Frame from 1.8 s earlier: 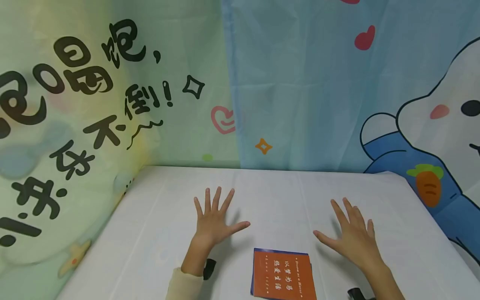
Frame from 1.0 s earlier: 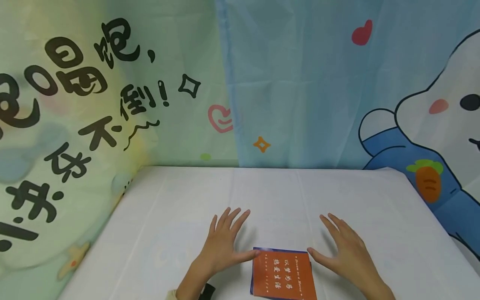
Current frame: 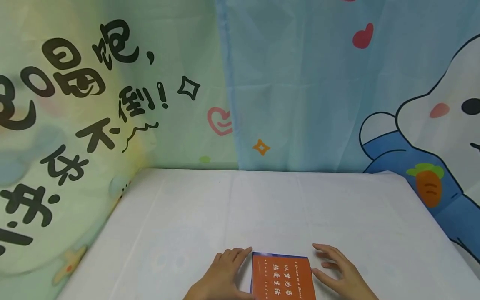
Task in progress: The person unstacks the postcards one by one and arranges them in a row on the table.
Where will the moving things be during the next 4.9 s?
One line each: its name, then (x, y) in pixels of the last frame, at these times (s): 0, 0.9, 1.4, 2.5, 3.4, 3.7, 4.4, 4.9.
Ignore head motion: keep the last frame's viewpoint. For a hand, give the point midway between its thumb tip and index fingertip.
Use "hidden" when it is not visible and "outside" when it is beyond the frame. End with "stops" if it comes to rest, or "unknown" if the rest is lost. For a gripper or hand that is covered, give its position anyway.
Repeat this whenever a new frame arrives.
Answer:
orange postcard: (283, 280) (284, 278) (283, 276) (282, 270) (283, 266) (283, 266) (284, 266) (287, 259)
left hand: (264, 265) (266, 270) (267, 269) (268, 264) (269, 257) (269, 256) (271, 257) (273, 255)
right hand: (317, 251) (317, 263) (318, 259) (319, 253) (321, 251) (319, 253) (321, 250) (325, 247)

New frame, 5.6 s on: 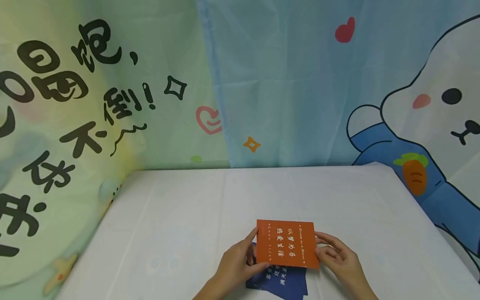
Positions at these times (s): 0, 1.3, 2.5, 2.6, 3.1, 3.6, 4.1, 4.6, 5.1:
orange postcard: (287, 242) (313, 220) (331, 208) (332, 207) (330, 208) (329, 213) stops
left hand: (273, 241) (298, 220) (314, 210) (315, 209) (315, 209) (316, 216) (316, 216) stops
right hand: (322, 236) (344, 226) (361, 214) (361, 214) (359, 214) (359, 219) (360, 222) (361, 222) (360, 218)

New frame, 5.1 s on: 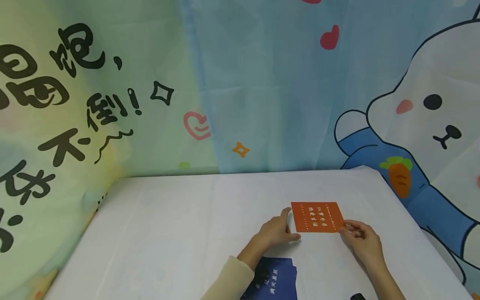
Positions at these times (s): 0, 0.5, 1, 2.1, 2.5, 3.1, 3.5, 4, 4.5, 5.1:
left hand: (302, 219) (295, 220) (282, 218) (258, 237) (251, 245) (251, 266) stops
right hand: (348, 222) (348, 218) (340, 218) (312, 242) (301, 256) (296, 260) (297, 260) (297, 259) (296, 258) (299, 255)

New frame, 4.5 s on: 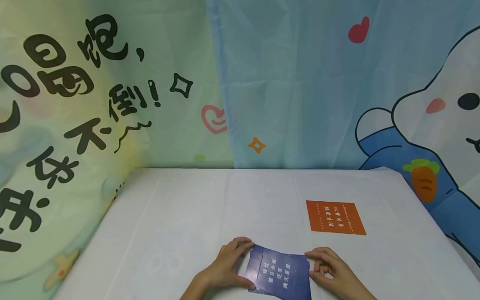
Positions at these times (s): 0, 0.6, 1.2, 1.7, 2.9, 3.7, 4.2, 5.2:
blue postcard with small text: (277, 272) (278, 272) (281, 274) (281, 274) (282, 260) (286, 239) (289, 225) (288, 216)
left hand: (264, 259) (265, 260) (266, 262) (266, 262) (267, 249) (271, 233) (275, 222) (275, 213)
right hand: (311, 258) (314, 256) (313, 259) (312, 264) (318, 250) (324, 227) (325, 213) (319, 208)

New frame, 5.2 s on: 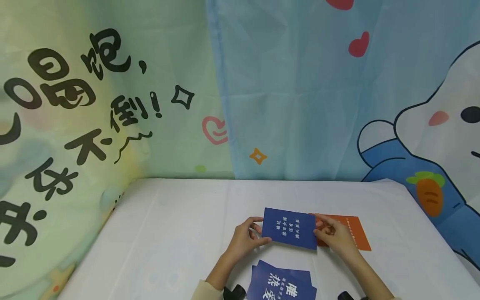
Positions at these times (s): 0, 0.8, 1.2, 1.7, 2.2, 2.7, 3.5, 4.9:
left hand: (276, 225) (271, 226) (271, 227) (271, 229) (271, 228) (271, 229) (268, 235) (270, 264)
right hand: (322, 220) (316, 218) (316, 219) (315, 220) (315, 219) (315, 219) (320, 215) (313, 258)

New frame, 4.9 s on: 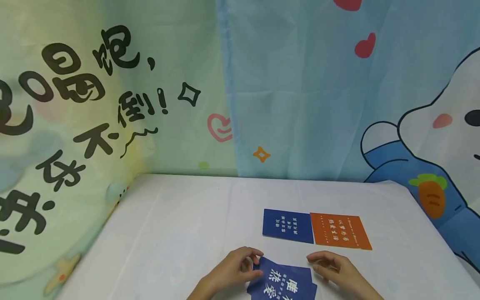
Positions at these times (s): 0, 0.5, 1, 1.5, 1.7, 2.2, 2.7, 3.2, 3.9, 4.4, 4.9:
blue postcard with large characters: (282, 287) (281, 287) (281, 284) (282, 283) (281, 283) (282, 283) (282, 278) (282, 277) (279, 268) (273, 250) (263, 236)
left hand: (272, 261) (269, 277) (269, 274) (268, 274) (268, 275) (269, 274) (268, 266) (268, 265) (267, 255) (260, 243) (251, 231)
right hand: (314, 256) (315, 274) (313, 267) (314, 266) (314, 264) (314, 264) (317, 264) (318, 263) (315, 253) (309, 235) (298, 222)

